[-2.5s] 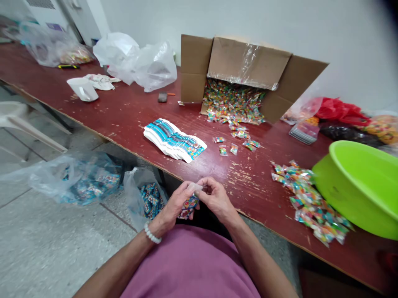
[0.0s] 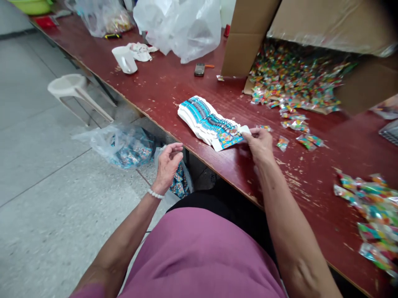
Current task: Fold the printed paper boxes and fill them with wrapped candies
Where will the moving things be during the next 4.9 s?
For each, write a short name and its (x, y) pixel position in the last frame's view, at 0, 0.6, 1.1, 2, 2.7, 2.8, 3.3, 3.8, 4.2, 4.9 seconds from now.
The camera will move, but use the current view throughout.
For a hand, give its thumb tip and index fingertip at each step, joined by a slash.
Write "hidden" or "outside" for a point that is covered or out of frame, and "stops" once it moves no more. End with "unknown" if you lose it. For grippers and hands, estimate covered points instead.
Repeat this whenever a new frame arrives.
blue printed paper box: (231, 137) (220, 186) (216, 174) (221, 194) (219, 190) (218, 190) (214, 198) (187, 200) (208, 186) (212, 190)
wrapped colorful candy: (269, 144) (269, 144) (269, 144) (269, 144) (269, 144) (269, 144) (271, 140) (254, 150) (220, 180) hidden
left hand: (181, 155)/(181, 147) (234, 198)/(238, 196) (235, 184)/(228, 183) (226, 180)/(216, 164) (218, 169)/(225, 194) (218, 170)/(226, 191) (223, 188)/(220, 186) (186, 203)/(189, 198) (210, 193)/(213, 183) (210, 169)/(220, 170)
right hand: (242, 133)/(246, 134) (234, 164)/(230, 161) (227, 172)/(222, 175) (230, 175)/(229, 169) (227, 173)/(225, 175) (228, 174)/(225, 176) (263, 144)/(260, 143) (251, 151)/(249, 151) (225, 177)/(220, 169) (228, 175)/(226, 166)

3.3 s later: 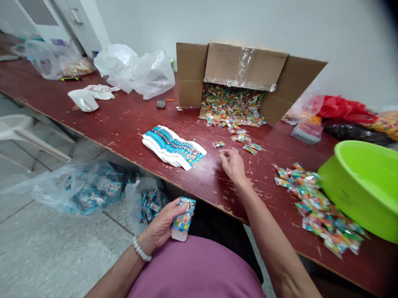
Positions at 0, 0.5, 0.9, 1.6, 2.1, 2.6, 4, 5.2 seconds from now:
blue printed paper box: (183, 218) (158, 229) (175, 207) (177, 210) (179, 213) (177, 216) (157, 208) hidden
blue printed paper box: hidden hidden hidden hidden hidden (192, 158) (191, 158) (182, 210)
wrapped colorful candy: (223, 154) (211, 164) (183, 198) hidden hidden hidden hidden hidden
left hand: (190, 205)/(189, 204) (157, 233)/(161, 226) (178, 214)/(181, 204) (172, 190)/(186, 189) (182, 195)/(189, 191) (178, 196)/(187, 192) (155, 191)/(159, 187) (193, 213)/(198, 212)
right hand: (218, 158)/(217, 157) (210, 166)/(210, 166) (189, 195)/(184, 188) (187, 192)/(187, 184) (183, 202)/(187, 201) (180, 203)/(181, 201) (193, 164)/(197, 158) (187, 194)/(186, 177)

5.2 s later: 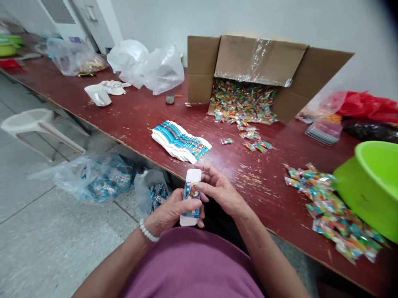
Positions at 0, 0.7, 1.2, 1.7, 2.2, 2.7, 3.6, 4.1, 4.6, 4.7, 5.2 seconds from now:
blue printed paper box: (192, 199) (193, 195) (192, 196) (190, 203) (189, 202) (187, 202) (169, 197) (185, 195) (184, 206) stops
wrapped colorful candy: (227, 141) (227, 141) (227, 141) (227, 141) (227, 141) (227, 141) (217, 150) hidden hidden hidden hidden
left hand: (201, 204)/(205, 205) (198, 195)/(185, 175) (193, 194)/(189, 181) (192, 191)/(188, 180) (188, 181)/(199, 198) (188, 182)/(199, 185) (175, 207)/(176, 201) (193, 197)/(192, 186) (189, 187)/(193, 180) (186, 184)/(195, 181) (183, 179)/(200, 182)
right hand: (195, 185)/(194, 170) (197, 183)/(202, 172) (199, 184)/(198, 182) (198, 188)/(200, 188) (194, 188)/(194, 189) (193, 194)/(189, 196) (216, 150)/(219, 149) (195, 184)/(191, 185) (193, 190)/(189, 191) (192, 193)/(188, 194) (192, 190)/(194, 194)

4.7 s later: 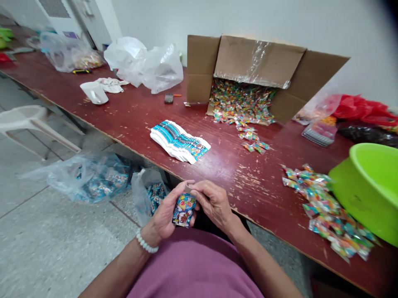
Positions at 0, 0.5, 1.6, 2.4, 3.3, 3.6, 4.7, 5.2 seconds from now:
blue printed paper box: hidden (199, 151) (200, 150) (185, 190) (196, 196) (192, 199) (190, 200) (188, 202)
right hand: (192, 194)/(187, 195) (191, 191)/(194, 195) (198, 152)/(208, 148) (196, 178)/(192, 170) (200, 178)/(201, 183) (197, 184)/(198, 176) (195, 185)/(194, 190) (246, 145)/(243, 144)

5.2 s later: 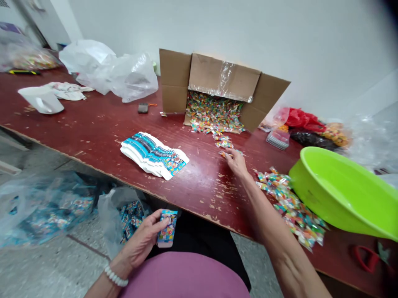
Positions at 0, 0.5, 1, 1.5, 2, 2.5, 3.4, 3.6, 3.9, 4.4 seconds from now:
blue printed paper box: (167, 228) (146, 240) (169, 222) (168, 235) (165, 237) (165, 236) hidden hidden hidden hidden
blue printed paper box: hidden hidden hidden hidden hidden (176, 168) (176, 168) (174, 168) (169, 196) (164, 230)
wrapped colorful candy: (224, 154) (213, 164) (176, 204) hidden hidden hidden hidden hidden hidden hidden
left hand: (173, 219)/(173, 216) (150, 245)/(151, 237) (175, 230)/(177, 213) (170, 214)/(181, 214) (166, 207)/(176, 213) (161, 204)/(180, 203) unknown
right hand: (223, 156)/(220, 154) (211, 168)/(213, 165) (169, 210)/(177, 209) (172, 222)/(173, 206) (173, 214)/(171, 215) (168, 220)/(171, 221) (176, 166)/(187, 162) (179, 165)/(189, 161) (186, 176)/(189, 173) (176, 209)/(173, 195)

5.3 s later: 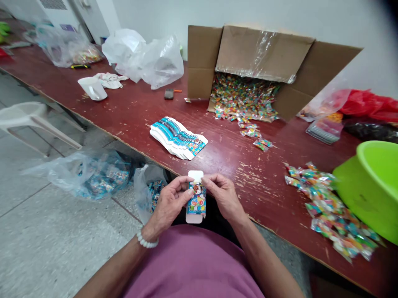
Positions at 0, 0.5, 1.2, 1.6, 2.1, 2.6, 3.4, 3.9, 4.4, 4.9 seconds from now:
blue printed paper box: (196, 199) (190, 201) (190, 200) (184, 205) (175, 206) (194, 191) (196, 204) (193, 204) stops
wrapped colorful candy: hidden hidden (268, 142) (266, 140) (240, 147) (221, 180) hidden hidden hidden hidden
wrapped colorful candy: hidden hidden (262, 145) (259, 143) (237, 158) stops
left hand: (197, 191)/(194, 181) (191, 183)/(198, 184) (193, 181)/(199, 180) (187, 198)/(185, 196) (172, 212)/(171, 205) (196, 199)/(185, 192) (197, 186)/(207, 195) (198, 190)/(202, 190) (193, 181)/(205, 186) (193, 182)/(206, 193)
right hand: (202, 181)/(203, 184) (199, 184)/(197, 185) (197, 189)/(195, 194) (262, 140)/(260, 138) (239, 153)/(243, 148) (223, 185)/(222, 179) (208, 192)/(209, 183) (202, 193)/(199, 186) (201, 197)/(193, 197) (199, 191)/(195, 193)

